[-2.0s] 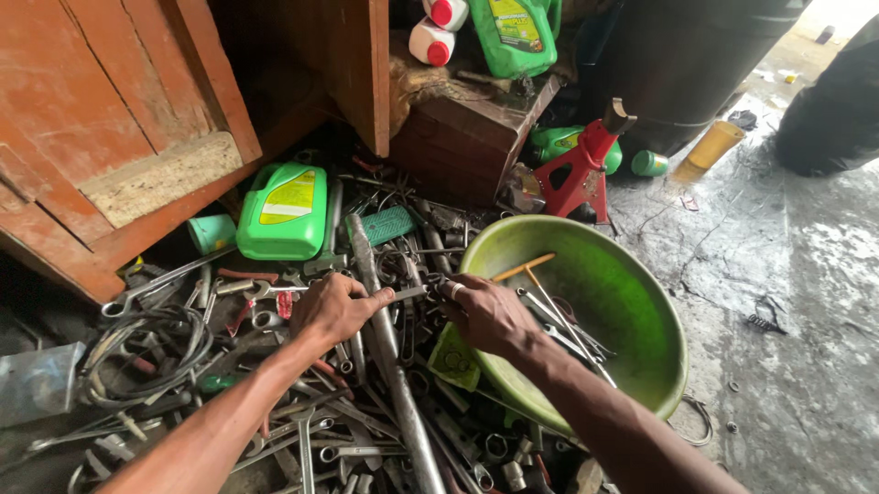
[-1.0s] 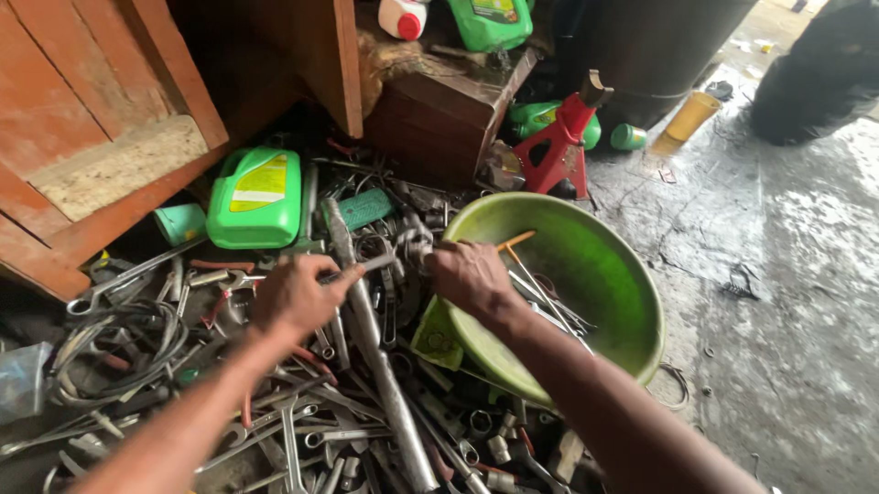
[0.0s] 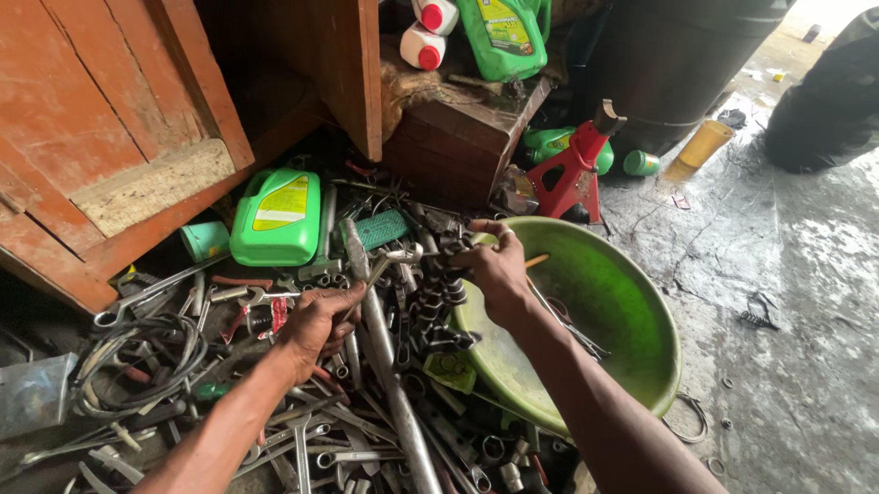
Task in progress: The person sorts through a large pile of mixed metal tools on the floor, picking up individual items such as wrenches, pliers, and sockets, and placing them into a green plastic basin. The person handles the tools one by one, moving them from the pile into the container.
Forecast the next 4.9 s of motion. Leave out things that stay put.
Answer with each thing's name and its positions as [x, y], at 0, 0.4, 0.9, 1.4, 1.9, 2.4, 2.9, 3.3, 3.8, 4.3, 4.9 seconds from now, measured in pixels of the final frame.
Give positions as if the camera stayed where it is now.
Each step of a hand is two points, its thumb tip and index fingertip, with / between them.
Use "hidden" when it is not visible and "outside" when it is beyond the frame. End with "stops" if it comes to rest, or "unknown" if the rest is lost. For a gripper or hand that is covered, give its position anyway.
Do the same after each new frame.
black and white striped rag: [437, 302] [442, 317] [447, 283] [426, 272] [493, 279] [433, 303] [455, 274] [511, 243] [553, 218] [401, 282] [377, 323]
silver offset ring wrench: [371, 279] [391, 297] [396, 301] [366, 294] [351, 275] [392, 294] [380, 297] [393, 316] [587, 338] hidden hidden
left hand: [360, 286]/[354, 322] [383, 302]/[374, 339] [393, 296]/[374, 335] [370, 279]/[369, 314] [343, 282]/[342, 322] [383, 298]/[371, 337] [381, 283]/[377, 322] [399, 291]/[404, 325] [487, 267]/[487, 290] [391, 286]/[379, 272] [357, 281]/[354, 299]
right hand: [461, 259]/[473, 227] [456, 250]/[458, 222] [456, 265]/[449, 237] [457, 291]/[451, 282] [523, 234]/[524, 223] [461, 237]/[464, 224] [473, 291]/[454, 283] [597, 199]/[586, 184] [569, 169]/[574, 147] [443, 231]/[433, 217] [394, 277]/[391, 263]

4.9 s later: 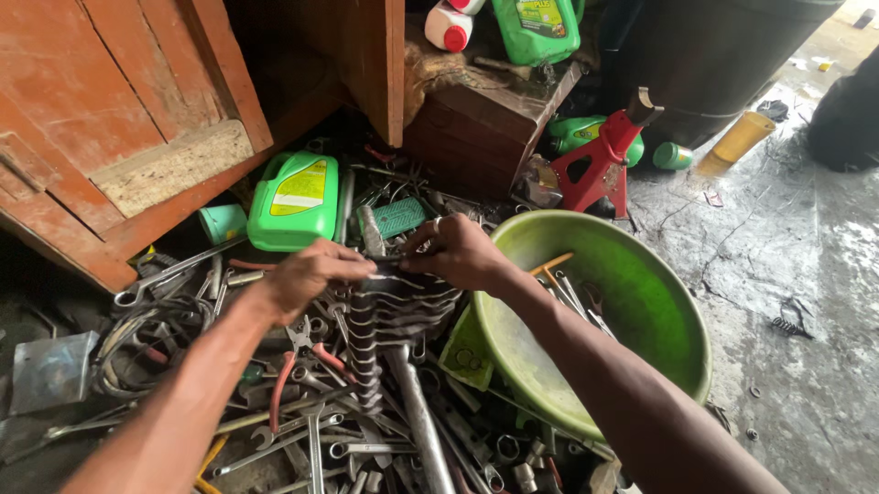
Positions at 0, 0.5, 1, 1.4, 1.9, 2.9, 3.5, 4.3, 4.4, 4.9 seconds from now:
black and white striped rag: [391, 313] [366, 341] [334, 324] [354, 330] [374, 300] [356, 289] [374, 298] [387, 311] [385, 312] [349, 282]
metal oil filter pliers with round band: hidden hidden hidden [323, 241] [319, 239] [285, 215] [304, 209] [393, 238] [392, 246] [308, 220]
left hand: [372, 269]/[369, 287] [350, 297]/[366, 302] [301, 284]/[332, 281] [343, 278]/[371, 290] [373, 277]/[387, 289] [347, 245]/[362, 250] [355, 250]/[364, 250] [378, 286]/[396, 298] [380, 288]/[401, 298] [319, 238]/[340, 241]
right hand: [410, 266]/[408, 251] [420, 287]/[425, 280] [408, 325]/[416, 333] [380, 334]/[382, 339] [395, 282]/[393, 289] [367, 305]/[360, 327] [393, 286]/[379, 311] [399, 286]/[415, 329] [397, 275]/[420, 319] [376, 343]/[394, 327]

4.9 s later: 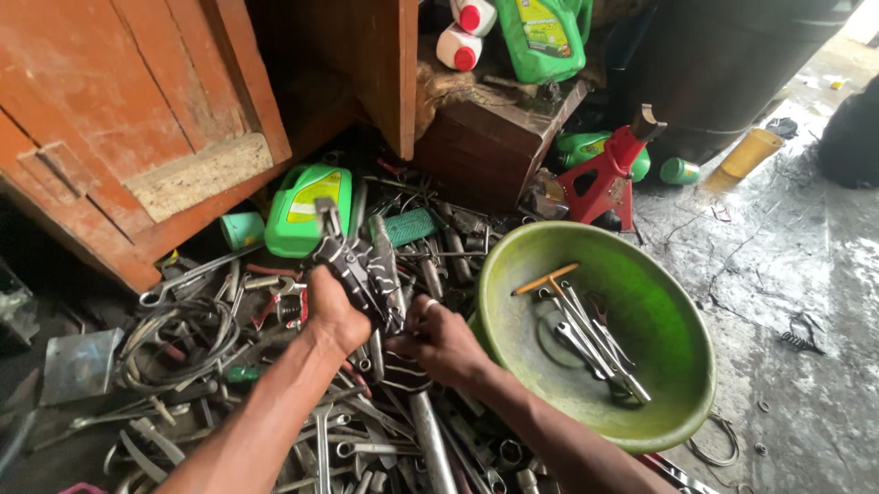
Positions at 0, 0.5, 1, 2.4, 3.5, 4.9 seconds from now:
black and white striped rag: [365, 285] [381, 287] [390, 307] [392, 283] [491, 294] [479, 354]
metal oil filter pliers with round band: [330, 226] [306, 252] [321, 249] [399, 250] [374, 282] [406, 301]
left hand: [339, 244]/[358, 246] [344, 255]/[364, 255] [368, 272]/[378, 270] [396, 298]/[397, 312] [347, 293]/[343, 319] [388, 301]/[345, 325]
right hand: [390, 343]/[407, 329] [427, 294]/[419, 304] [403, 298]/[399, 317] [401, 318]/[404, 298] [497, 243]/[490, 208] [433, 291]/[453, 315]

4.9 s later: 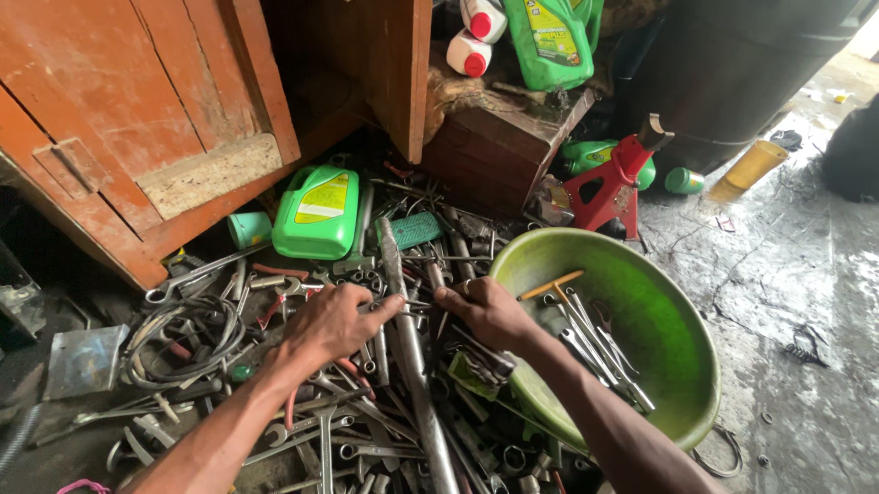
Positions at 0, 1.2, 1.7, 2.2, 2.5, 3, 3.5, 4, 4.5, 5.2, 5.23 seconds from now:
black and white striped rag: [483, 360] [469, 322] [444, 321] [443, 350] [473, 328] [555, 254] [437, 295] [438, 288] [490, 287] [466, 302] [468, 299]
metal oil filter pliers with round band: [412, 305] [445, 278] [447, 260] [451, 265] [428, 335] [422, 288] [428, 278] [425, 271] [420, 294] [404, 266] [404, 266]
left hand: [394, 304]/[351, 328] [406, 285]/[398, 330] [415, 308]/[421, 361] [432, 328]/[421, 370] [421, 325]/[394, 379] [395, 348]/[385, 367] [367, 341]/[387, 329] [371, 338]/[370, 339] [388, 342]/[400, 345] [357, 311]/[372, 304] [361, 311]/[375, 306]
right hand: [439, 295]/[458, 320] [502, 232]/[497, 221] [495, 226]/[486, 221] [446, 285]/[435, 278] [502, 324]/[470, 315] [571, 257]/[563, 235] [427, 325]/[426, 307] [446, 309]/[442, 310] [502, 300]/[486, 273] [482, 309]/[473, 297] [479, 309]/[470, 294]

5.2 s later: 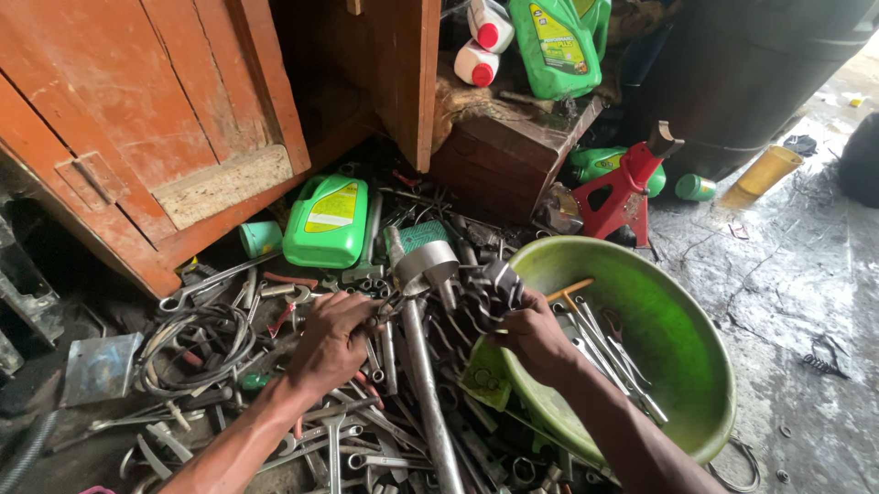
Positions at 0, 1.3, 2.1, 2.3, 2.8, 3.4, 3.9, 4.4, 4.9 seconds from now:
black and white striped rag: [479, 307] [439, 322] [471, 298] [473, 305] [511, 293] [482, 299] [478, 284] [457, 356] [485, 384]
metal oil filter pliers with round band: [416, 274] [420, 321] [445, 271] [470, 272] [482, 332] [480, 347] [442, 312] [434, 332] [452, 374]
left hand: [374, 319]/[387, 313] [383, 338]/[378, 347] [440, 287]/[447, 297] [447, 286]/[453, 295] [429, 292]/[456, 287] [434, 315]/[460, 300] [415, 355]/[417, 362] [431, 358]/[425, 358] [431, 385]/[429, 380]
right hand: [491, 317]/[482, 302] [440, 335]/[455, 348] [487, 299]/[478, 296] [479, 275]/[479, 280] [516, 266]/[511, 275] [481, 306]/[474, 296] [484, 290]/[478, 283] [448, 336]/[452, 345] [458, 334]/[449, 332]

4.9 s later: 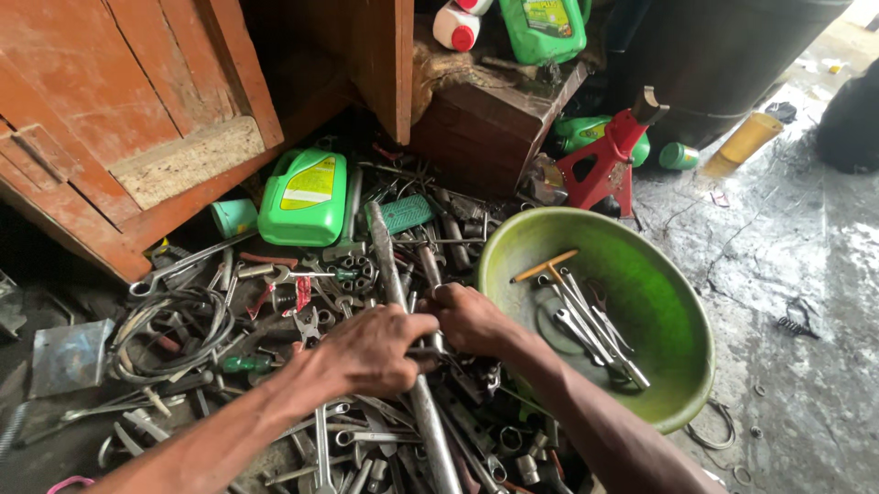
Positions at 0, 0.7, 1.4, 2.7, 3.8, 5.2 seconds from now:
black and white striped rag: [464, 360] [453, 345] [472, 296] [483, 281] [426, 278] [445, 314]
metal oil filter pliers with round band: [429, 353] [408, 310] [486, 248] [588, 299] stops
metal socket wrench: hidden hidden hidden hidden [398, 319] [425, 282]
left hand: [407, 365]/[406, 360] [396, 335]/[387, 335] [479, 279]/[472, 255] [350, 354]/[334, 336] [367, 253]/[350, 279] [407, 293]/[409, 304]
right hand: [434, 312]/[425, 310] [430, 317]/[417, 307] [489, 252]/[463, 272] [477, 280]/[474, 266] [444, 237]/[436, 237] [425, 297]/[433, 294]

